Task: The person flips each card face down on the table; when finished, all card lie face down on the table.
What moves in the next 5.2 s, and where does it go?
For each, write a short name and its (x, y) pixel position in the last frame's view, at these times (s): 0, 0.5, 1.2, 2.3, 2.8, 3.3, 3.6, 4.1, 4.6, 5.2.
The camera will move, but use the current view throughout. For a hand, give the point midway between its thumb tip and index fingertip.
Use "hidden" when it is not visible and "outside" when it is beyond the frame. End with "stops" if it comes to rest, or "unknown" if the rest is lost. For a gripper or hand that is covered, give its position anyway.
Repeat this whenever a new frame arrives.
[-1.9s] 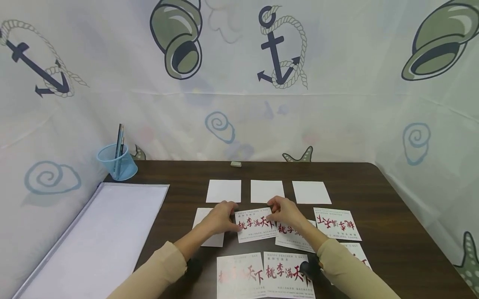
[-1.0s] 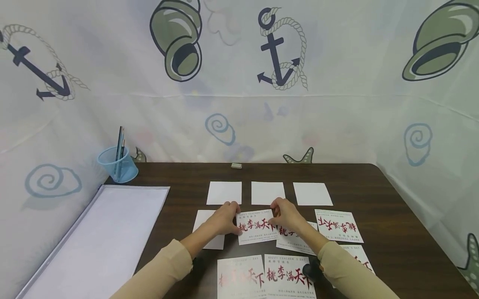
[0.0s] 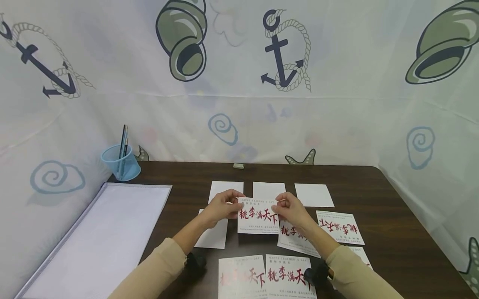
white card with red calligraphy: (258, 216) (257, 201) (247, 190) (255, 225) stops
left hand: (238, 202) (237, 190) (234, 184) (230, 221) (230, 224) (230, 223) (230, 223) (253, 217) (280, 222) (280, 224)
right hand: (268, 203) (246, 205) (254, 193) (266, 224) (266, 227) (266, 227) (266, 226) (293, 216) (306, 227) (309, 231)

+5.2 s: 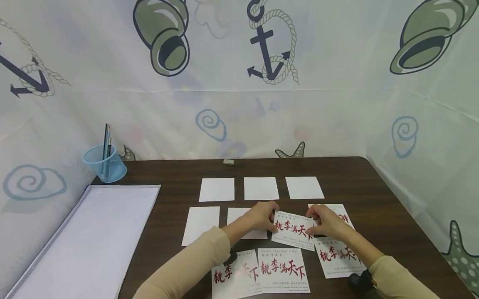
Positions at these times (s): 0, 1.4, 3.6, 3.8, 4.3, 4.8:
white card with red calligraphy: (293, 230) (292, 219) (284, 207) (286, 210) (291, 215) (290, 219)
left hand: (272, 219) (269, 205) (260, 205) (262, 208) (266, 214) (265, 217)
right hand: (300, 224) (301, 204) unknown

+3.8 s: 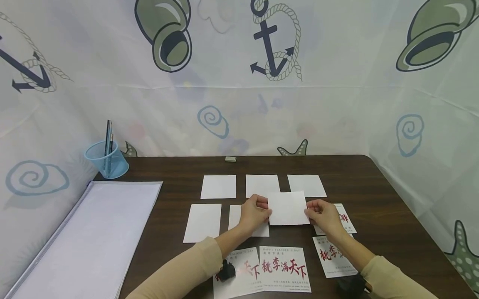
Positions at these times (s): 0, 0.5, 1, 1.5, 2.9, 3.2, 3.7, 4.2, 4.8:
white card with red calligraphy: (288, 208) (293, 214) (292, 217) stops
left hand: (264, 206) (267, 212) (267, 215) (265, 216) (299, 210) (309, 212) (311, 214) stops

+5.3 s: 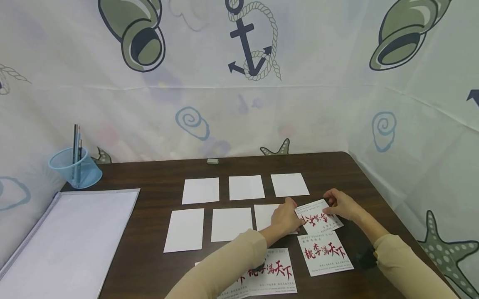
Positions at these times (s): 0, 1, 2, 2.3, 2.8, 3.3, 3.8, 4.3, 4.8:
white card with red calligraphy: (319, 218) (319, 216) (310, 197) (296, 183) (292, 178) (287, 176) (296, 182) (312, 201) (319, 212)
left hand: (294, 214) (293, 214) (285, 187) (273, 177) (271, 173) (269, 167) (272, 185) (288, 200) (293, 209)
right hand: (318, 205) (319, 198) (315, 185) (303, 182) (278, 189) (296, 178) (309, 182) (322, 197) (327, 207)

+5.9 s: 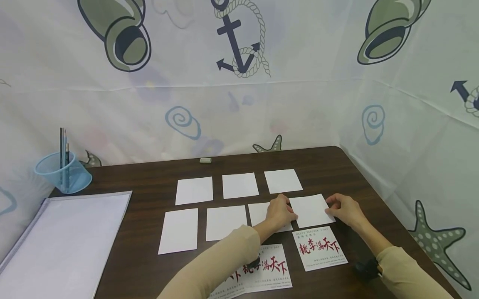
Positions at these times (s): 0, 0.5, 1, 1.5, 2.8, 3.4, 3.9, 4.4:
white card with red calligraphy: (218, 276) (218, 276) (218, 276) (218, 276) (217, 278) (218, 278) (218, 276) (216, 238)
left hand: (286, 209) (285, 208) (285, 208) (268, 196) (192, 273) (192, 271) (195, 261) (192, 222)
right hand: (320, 206) (320, 207) (320, 207) (306, 191) (224, 259) (225, 258) (227, 255) (229, 222)

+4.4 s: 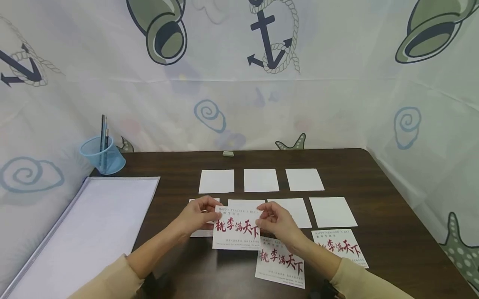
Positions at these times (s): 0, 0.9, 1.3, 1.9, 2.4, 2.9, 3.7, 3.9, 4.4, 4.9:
white card with red calligraphy: (237, 228) (233, 193) (223, 219) (210, 262) stops
white card with red calligraphy: (281, 262) (281, 262) (281, 262) (281, 262) (281, 262) (280, 260) (280, 260) (280, 260) (282, 248) (271, 210)
left hand: (216, 211) (215, 185) (199, 213) (186, 252) (185, 252) (235, 243) (258, 248) (258, 248) (259, 234) (253, 202)
right hand: (251, 215) (242, 199) (238, 219) (227, 258) (229, 252) (283, 242) (289, 252) (289, 251) (287, 231) (266, 216)

